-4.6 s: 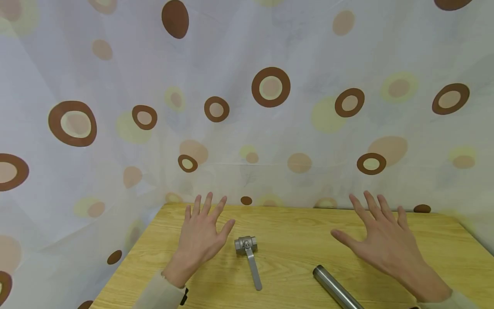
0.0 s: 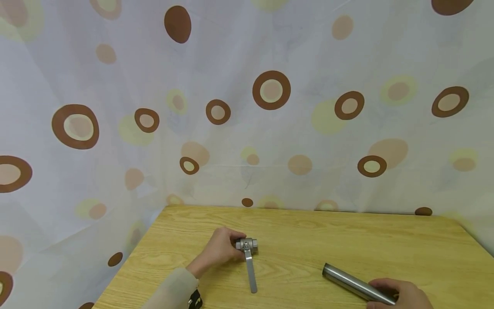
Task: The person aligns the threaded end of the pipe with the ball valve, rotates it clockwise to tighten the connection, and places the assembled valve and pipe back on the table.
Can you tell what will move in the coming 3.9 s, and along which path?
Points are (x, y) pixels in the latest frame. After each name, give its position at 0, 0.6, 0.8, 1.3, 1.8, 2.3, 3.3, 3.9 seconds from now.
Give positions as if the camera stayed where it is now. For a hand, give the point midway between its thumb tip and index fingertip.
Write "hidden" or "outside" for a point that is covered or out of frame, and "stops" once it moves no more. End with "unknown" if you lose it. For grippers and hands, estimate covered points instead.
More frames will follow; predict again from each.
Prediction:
steel ball valve with lever handle: (247, 246) (246, 247) (245, 246) (245, 241) (252, 244) (255, 243) (261, 243) (262, 243)
threaded steel pipe: (360, 287) (362, 280) (362, 277) (359, 261) (348, 254) (337, 250) (324, 247) (316, 247)
left hand: (253, 244) (252, 244) (251, 241) (250, 238) (256, 239) (260, 238) (265, 237) (266, 238)
right hand: (366, 288) (369, 275) (370, 271) (369, 258) (360, 249) (349, 245) (337, 242) (330, 242)

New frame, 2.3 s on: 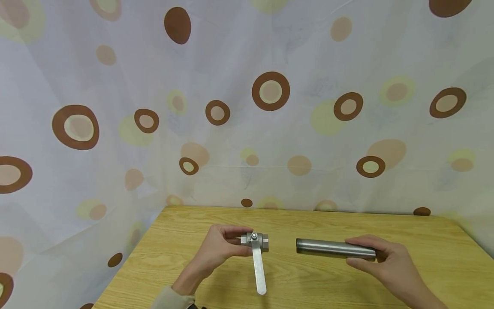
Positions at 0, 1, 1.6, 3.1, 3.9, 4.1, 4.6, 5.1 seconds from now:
threaded steel pipe: (336, 250) (323, 247) (315, 247) (313, 247) (313, 249) stops
right hand: (348, 245) (336, 242) (329, 242) (327, 243) (327, 244) (326, 243) (325, 241) (322, 241)

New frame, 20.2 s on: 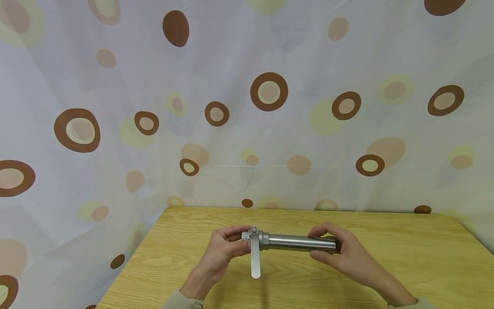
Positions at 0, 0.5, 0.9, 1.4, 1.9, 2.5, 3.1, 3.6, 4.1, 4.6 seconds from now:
steel ball valve with lever handle: (255, 240) (256, 240) (256, 241) (257, 241) (256, 240) (258, 243) (258, 256) (258, 259) (258, 261) hidden
threaded steel pipe: (302, 243) (302, 243) (303, 243) (303, 245) (303, 245) (303, 246) (301, 256) (298, 259) (297, 261) hidden
left hand: (259, 233) (259, 233) (260, 233) (260, 233) (259, 233) (261, 235) (261, 249) (262, 255) (262, 257) unknown
right hand: (312, 240) (312, 240) (312, 238) (312, 241) (312, 243) (314, 242) (315, 253) (313, 258) (313, 261) unknown

